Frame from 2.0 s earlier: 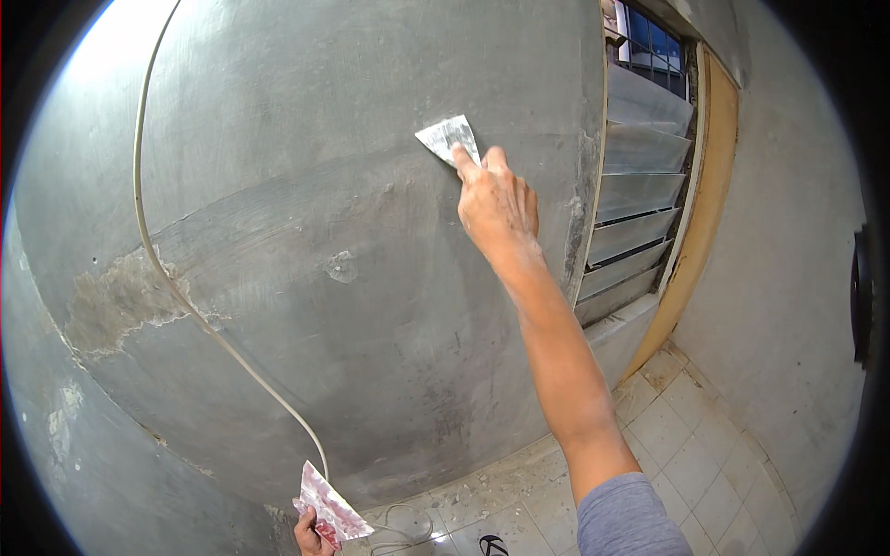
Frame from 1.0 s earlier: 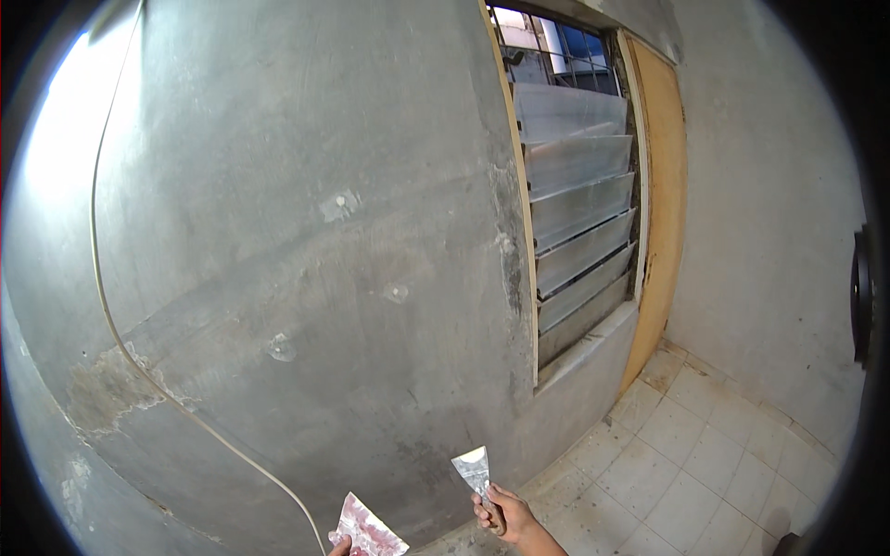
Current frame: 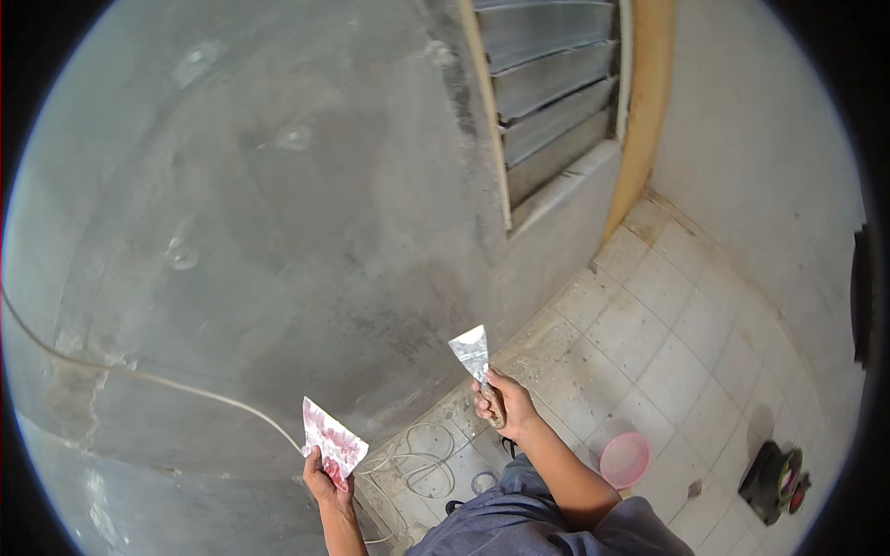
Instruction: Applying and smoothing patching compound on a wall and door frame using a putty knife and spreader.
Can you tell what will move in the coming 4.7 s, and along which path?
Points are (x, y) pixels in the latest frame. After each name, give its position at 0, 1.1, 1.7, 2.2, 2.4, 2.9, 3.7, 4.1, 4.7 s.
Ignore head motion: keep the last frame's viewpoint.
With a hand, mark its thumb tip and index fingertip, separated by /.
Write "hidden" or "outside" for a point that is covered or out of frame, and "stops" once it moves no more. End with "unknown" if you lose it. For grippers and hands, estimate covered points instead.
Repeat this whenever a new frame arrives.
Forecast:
metal putty knife with wooden handle: (477, 367) (259, 469) (316, 461) (360, 492) (372, 483) (310, 497) (59, 322) (58, 308) (52, 321)
red plastic spreader smeared with white compound: (331, 442) (287, 513) (287, 513) (275, 513) (305, 507) (295, 514) (310, 520) stops
left hand: (317, 449)/(320, 436) (268, 521)/(268, 509) (267, 517)/(268, 504) (277, 530)/(271, 521) (314, 527)/(299, 517) (305, 531)/(290, 518) (310, 529)/(314, 526) (309, 524)/(315, 525) (305, 530)/(310, 530)
right hand: (490, 376)/(484, 379) (282, 476)/(271, 475) (340, 444)/(311, 461) (365, 484)/(363, 493) (375, 473)/(370, 483) (314, 487)/(317, 499) (73, 328)/(63, 320) (78, 305)/(57, 311) (69, 320)/(54, 320)

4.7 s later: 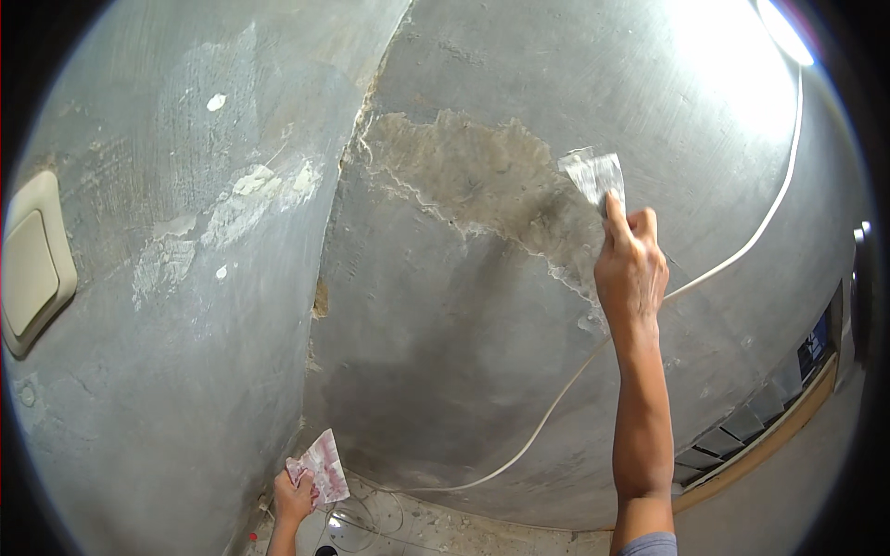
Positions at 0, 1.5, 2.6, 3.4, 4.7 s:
metal putty knife with wooden handle: (604, 185) (605, 192) (586, 174) (596, 179) (607, 232)
red plastic spreader smeared with white compound: (321, 470) (339, 472) (328, 479) (333, 477) (327, 484)
right hand: (622, 233)/(613, 198) (627, 236)/(615, 204) (596, 220)/(595, 185) (618, 224)/(605, 190) (628, 260)/(614, 227)

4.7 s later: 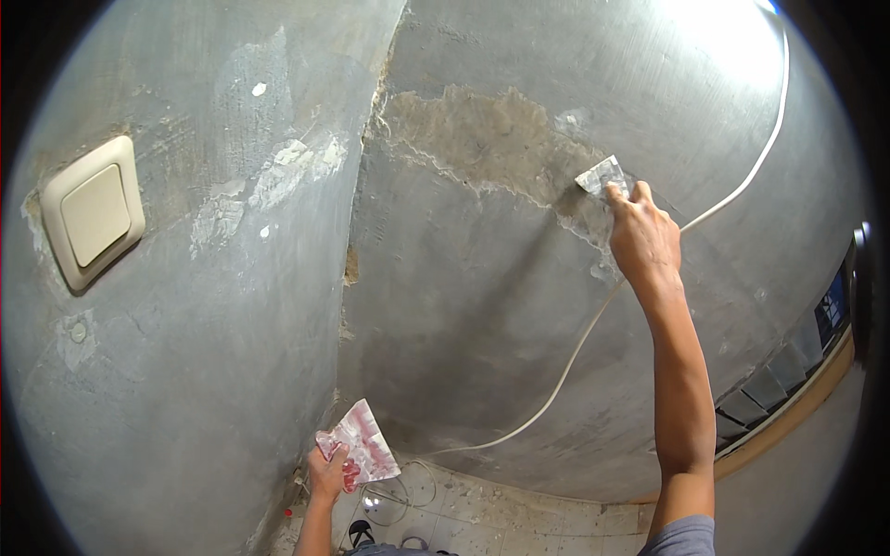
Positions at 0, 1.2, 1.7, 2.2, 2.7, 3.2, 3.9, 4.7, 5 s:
metal putty knife with wooden handle: (608, 182) (605, 126) (536, 358) (522, 438) (572, 435) (544, 480) (543, 439) (592, 133) (592, 132)
red plastic spreader smeared with white compound: (360, 446) (380, 441) (428, 428) (480, 457) (486, 449) (506, 436) (442, 442) (378, 445) (368, 434)
left hand: (344, 446)/(344, 446) (366, 441)/(365, 438) (402, 419)/(408, 410) (460, 440)/(468, 430) (470, 438)/(469, 428) (494, 451)/(491, 431) (416, 458)/(436, 442) (368, 454)/(367, 450) (359, 443)/(358, 438)
right hand: (629, 206)/(614, 178) (638, 149)/(607, 129) (555, 368)/(537, 371) (552, 444)/(536, 434) (583, 458)/(574, 445) (562, 481)/(537, 478) (570, 436)/(537, 438) (608, 172)/(601, 135) (612, 173)/(598, 135)

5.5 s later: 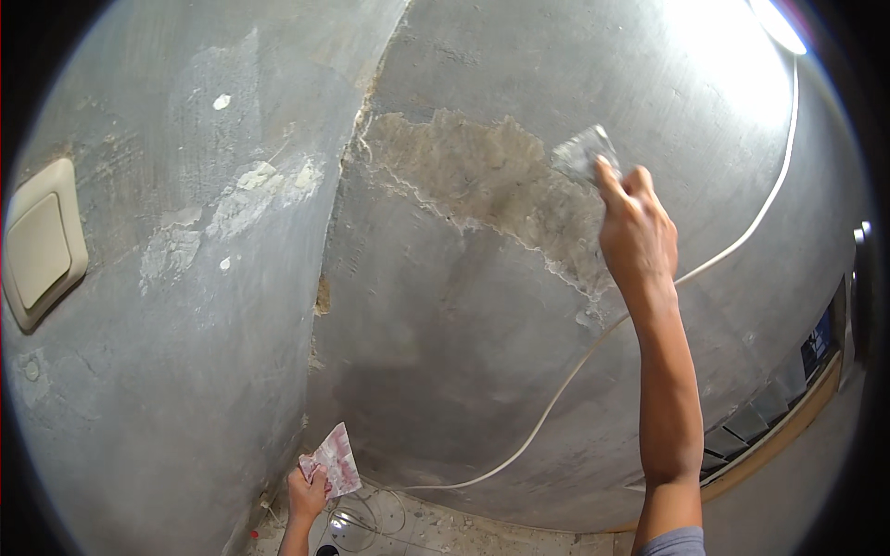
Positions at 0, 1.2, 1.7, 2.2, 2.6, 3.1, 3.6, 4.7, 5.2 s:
metal putty knife with wooden handle: (592, 158) (607, 210) (523, 390) (486, 486) (505, 506) (530, 475) (497, 522) (514, 359) (500, 219)
red plastic spreader smeared with white compound: (332, 464) (353, 469) (377, 466) (433, 493) (459, 512) (443, 497) (464, 492) (337, 488) (314, 480)
left hand: (323, 469)/(321, 470) (342, 474)/(338, 474) (355, 461)/(358, 451) (408, 479)/(414, 468) (446, 495)/(449, 485) (427, 484)/(427, 476) (448, 508)/(451, 490) (326, 500)/(323, 491) (306, 489)/(308, 491)
right hand: (627, 206)/(606, 167) (627, 250)/(617, 215) (541, 401)/(522, 393) (513, 491)/(496, 480) (536, 501)/(516, 507) (541, 498)/(532, 483) (516, 518)/(490, 517) (531, 366)/(503, 368) (519, 218)/(494, 225)

